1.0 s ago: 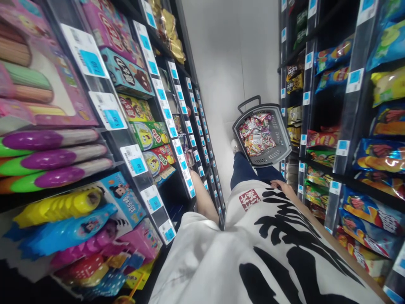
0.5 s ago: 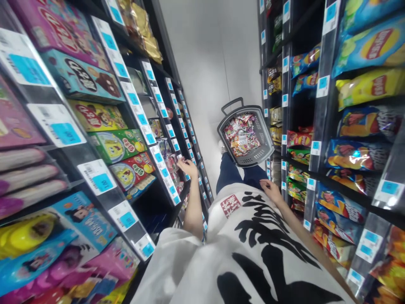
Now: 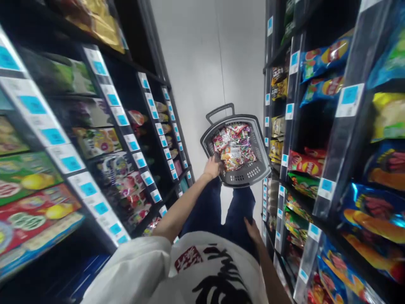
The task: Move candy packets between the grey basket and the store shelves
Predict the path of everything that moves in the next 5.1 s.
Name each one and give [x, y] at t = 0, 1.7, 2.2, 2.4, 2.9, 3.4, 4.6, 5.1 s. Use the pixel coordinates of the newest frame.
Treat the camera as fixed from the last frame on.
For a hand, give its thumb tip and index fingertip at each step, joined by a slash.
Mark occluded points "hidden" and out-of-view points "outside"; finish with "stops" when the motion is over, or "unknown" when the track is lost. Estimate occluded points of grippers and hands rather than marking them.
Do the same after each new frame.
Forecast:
red and white candy packet: hidden hidden [260, 171] [262, 176] [269, 180] [261, 181] hidden hidden
red and white candy packet: [221, 152] [223, 147] [246, 172] [250, 179] [257, 185] [251, 185] [252, 203] [235, 214]
red and white candy packet: hidden hidden hidden hidden [237, 136] hidden [232, 211] [218, 208]
left hand: [219, 168]/[222, 165] [223, 148]/[221, 141] [242, 177]/[240, 163] [245, 173]/[245, 167] [242, 146]/[242, 145] unknown

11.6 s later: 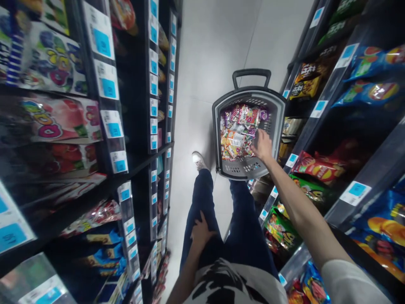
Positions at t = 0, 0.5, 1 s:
left hand: [214, 233]/[202, 212] [211, 208]/[199, 198] [210, 202]/[197, 194]
right hand: [251, 145]/[258, 130] [245, 130]/[249, 117] [242, 122]/[248, 109]

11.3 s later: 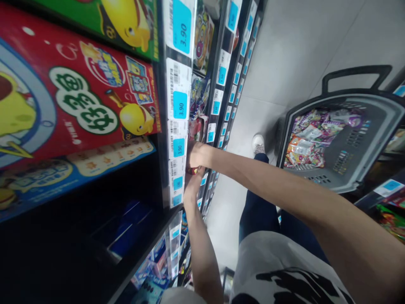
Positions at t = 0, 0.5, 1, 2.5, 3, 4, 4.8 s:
bunch of pink and red candy packets: [194, 170] hidden hidden [208, 165] stops
orange and white candy packet: [302, 153] [302, 153] [302, 153] [302, 153] [298, 151] [309, 161] [295, 149]
left hand: [202, 164]/[201, 162] [192, 168]/[188, 172] [185, 156]/[182, 150] [270, 198]/[269, 180] [271, 192]/[267, 176] stops

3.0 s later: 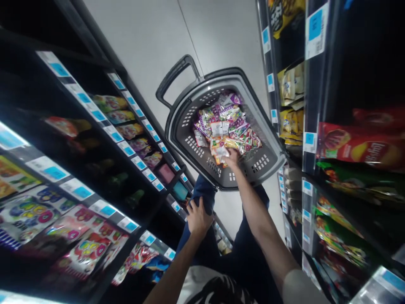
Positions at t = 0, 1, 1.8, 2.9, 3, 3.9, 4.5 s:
orange and white candy packet: [220, 151] [228, 158] [214, 152] [220, 150] [221, 149] [215, 155] [229, 152]
left hand: [210, 212]/[201, 197] [209, 211]/[201, 197] [207, 210]/[199, 198] [206, 215]/[197, 205] [208, 206]/[206, 198] [232, 189]/[245, 184] unknown
right hand: [222, 156]/[224, 152] [232, 158]/[231, 156] [219, 158]/[216, 149] [226, 161]/[226, 158] [230, 162]/[228, 159] [222, 160]/[221, 154] [232, 160]/[233, 153]

